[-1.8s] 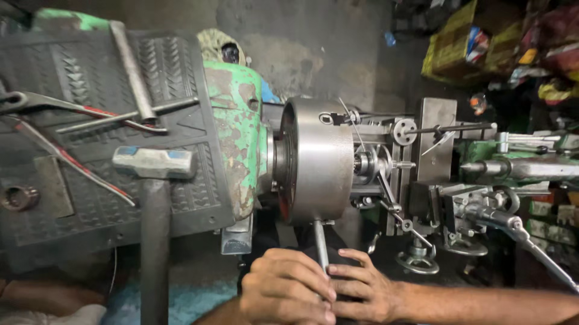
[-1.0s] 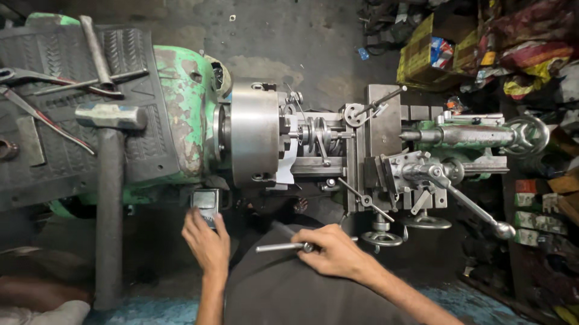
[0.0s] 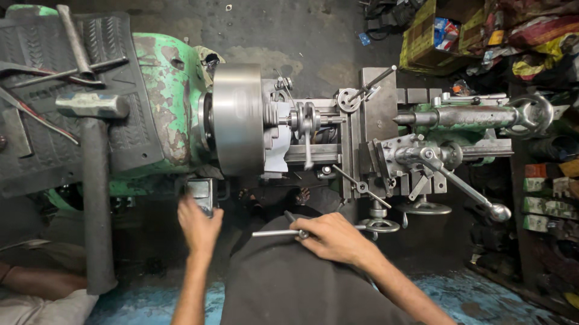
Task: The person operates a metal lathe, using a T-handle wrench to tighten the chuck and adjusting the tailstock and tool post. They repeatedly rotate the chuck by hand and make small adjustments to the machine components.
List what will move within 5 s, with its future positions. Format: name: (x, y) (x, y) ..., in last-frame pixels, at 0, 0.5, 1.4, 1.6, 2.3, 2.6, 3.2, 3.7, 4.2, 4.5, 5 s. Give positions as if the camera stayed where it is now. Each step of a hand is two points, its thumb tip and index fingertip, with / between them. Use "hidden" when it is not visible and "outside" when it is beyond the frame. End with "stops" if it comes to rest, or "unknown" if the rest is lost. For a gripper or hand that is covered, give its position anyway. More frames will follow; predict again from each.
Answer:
round steel lathe chuck: (239, 119) (239, 119) (239, 119) (239, 119) (239, 119) (239, 119) (239, 119) (239, 119) (239, 119) (239, 119) (217, 250)
carriage handwheel: (425, 209) (425, 209) (425, 209) (425, 209) (475, 273) (431, 307) (389, 321) (392, 320) (396, 323) outside outside
lathe carriage with tool post: (385, 149) (385, 149) (385, 149) (385, 149) (399, 177) (361, 214) (333, 252) (345, 264) (351, 277) (348, 286) outside
left hand: (218, 205)/(186, 187) (294, 226)/(298, 230) (281, 211)/(273, 197) (275, 210)/(264, 193) (288, 267)/(273, 256) (265, 301)/(248, 293) (260, 286)/(261, 280) (309, 300)/(311, 294) outside outside outside
right hand: (300, 239)/(293, 228) (307, 241)/(304, 227) (366, 236)/(371, 227) (435, 209)/(441, 203) (435, 235)/(409, 234) (394, 243)/(383, 249) (386, 280)/(382, 281) (392, 286)/(389, 293) (403, 297)/(396, 308) (358, 300)/(354, 310) (533, 285)/(518, 276)

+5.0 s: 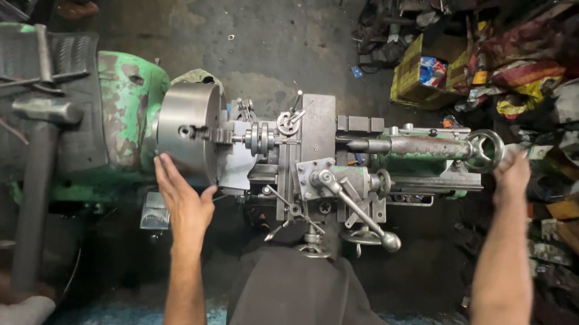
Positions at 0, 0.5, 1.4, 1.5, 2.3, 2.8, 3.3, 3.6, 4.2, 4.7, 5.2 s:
round steel lathe chuck: (192, 134) (191, 178) (189, 189) (188, 187) (197, 169) (222, 216) (231, 221) (234, 183) (213, 136) (214, 122) (215, 133)
green lathe tailstock: (423, 149) (436, 185) (409, 197) (405, 197) (408, 180) (439, 223) (442, 226) (419, 189) (399, 167) (379, 145) (423, 156)
left hand: (217, 188)/(163, 157) (217, 231)/(158, 207) (215, 253)/(169, 193) (217, 253)/(172, 191) (235, 234)/(173, 185) (243, 299)/(195, 257) (255, 297)/(211, 254) (251, 269)/(203, 222) (225, 262)/(170, 226) (236, 220)/(159, 197) (226, 240)/(158, 203)
right hand: (509, 139)/(495, 140) (498, 147)/(467, 152) (492, 166)/(483, 152) (488, 168)/(481, 154) (506, 161)/(468, 159) (538, 204)/(495, 192) (532, 208)/(500, 200) (481, 162)/(462, 166) unknown

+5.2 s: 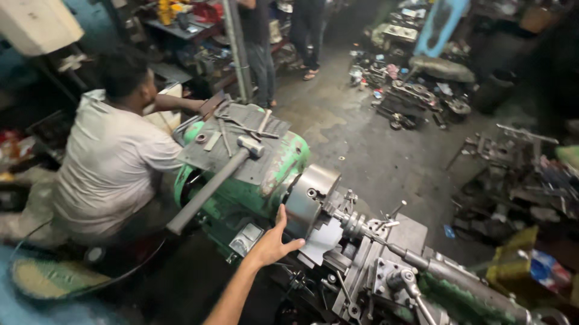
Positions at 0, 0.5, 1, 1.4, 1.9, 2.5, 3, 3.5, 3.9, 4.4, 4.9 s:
round steel lathe chuck: (310, 200) (307, 205) (303, 219) (303, 234) (297, 243) (289, 270) (300, 277) (311, 277) (306, 287) (309, 290) (311, 279)
green lathe tailstock: (470, 291) outside stops
tailstock locking lever: hidden (496, 265) outside stops
left hand: (302, 243)/(278, 206) (306, 241)/(281, 210) (309, 271)/(274, 232) (311, 295)/(273, 251) (294, 303)/(264, 263) outside/(250, 297) outside/(263, 305) outside/(277, 307) outside/(270, 322) outside/(270, 320) outside/(275, 302)
right hand: (575, 251)/(534, 250) (539, 249)/(512, 241) outside outside outside outside outside outside outside outside outside

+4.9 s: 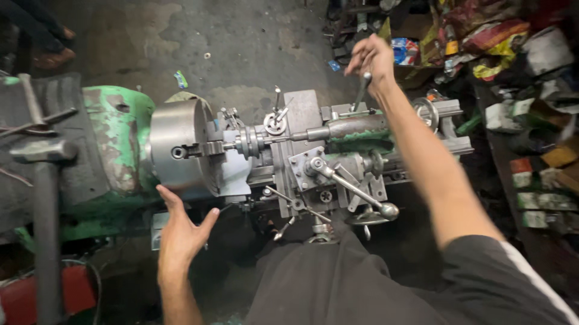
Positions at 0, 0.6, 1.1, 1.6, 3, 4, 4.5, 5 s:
round steel lathe chuck: (184, 149) (176, 160) (172, 171) (247, 206) stops
tailstock handwheel: (425, 116) (419, 126) (421, 133) (480, 160) stops
tailstock locking lever: (362, 91) (415, 140) stops
left hand: (215, 210)/(151, 184) (206, 218)/(143, 200) (192, 225)/(149, 212) (169, 242)/(151, 242) (212, 257)/(185, 246) (211, 246)/(184, 238) (222, 249)/(193, 248) (235, 259)/(205, 252)
right hand: (381, 24)/(357, 44) (434, 134)/(430, 127) (430, 121)/(425, 127) (381, 128)/(380, 122) (421, 137)/(416, 136) (409, 137)/(404, 134) (412, 144)/(416, 134) (379, 207)/(366, 189)

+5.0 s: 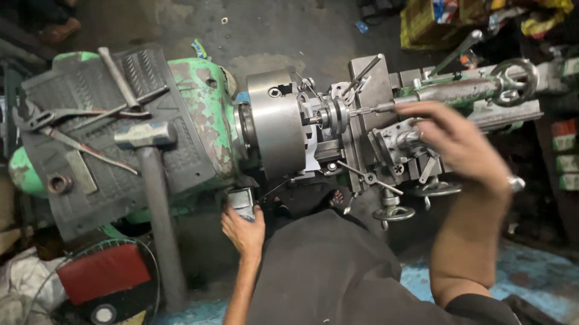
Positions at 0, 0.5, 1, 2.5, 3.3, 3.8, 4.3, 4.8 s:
small steel crankshaft: (336, 116) (335, 110) (322, 107) hidden hidden hidden (326, 122) (326, 122)
left hand: (257, 207)/(226, 201) (265, 205)/(236, 197) (293, 195)/(283, 193) (312, 121)/(308, 118) (322, 130)/(319, 120) (320, 129)/(319, 119) (326, 145)/(320, 127) (310, 194)/(307, 171)
right hand: (418, 126)/(402, 111) (333, 97)/(335, 92) (311, 89)/(320, 89) (295, 114)/(299, 114) (300, 117)/(304, 115) (301, 117)/(303, 114) (324, 114)/(325, 101) (413, 150)/(416, 142)

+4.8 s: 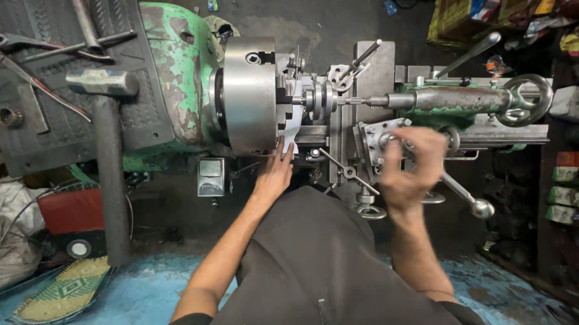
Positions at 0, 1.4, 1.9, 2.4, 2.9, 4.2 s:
left hand: (290, 167)/(291, 143) (284, 148)/(285, 145) (284, 146)/(284, 140) (285, 144)/(287, 142) (286, 144)/(288, 140) (252, 143)/(248, 139)
right hand: (392, 137)/(396, 129) (383, 106)/(391, 113) (383, 103)/(392, 109) (385, 101)/(393, 104) (386, 100)/(396, 106) (377, 87)/(385, 82)

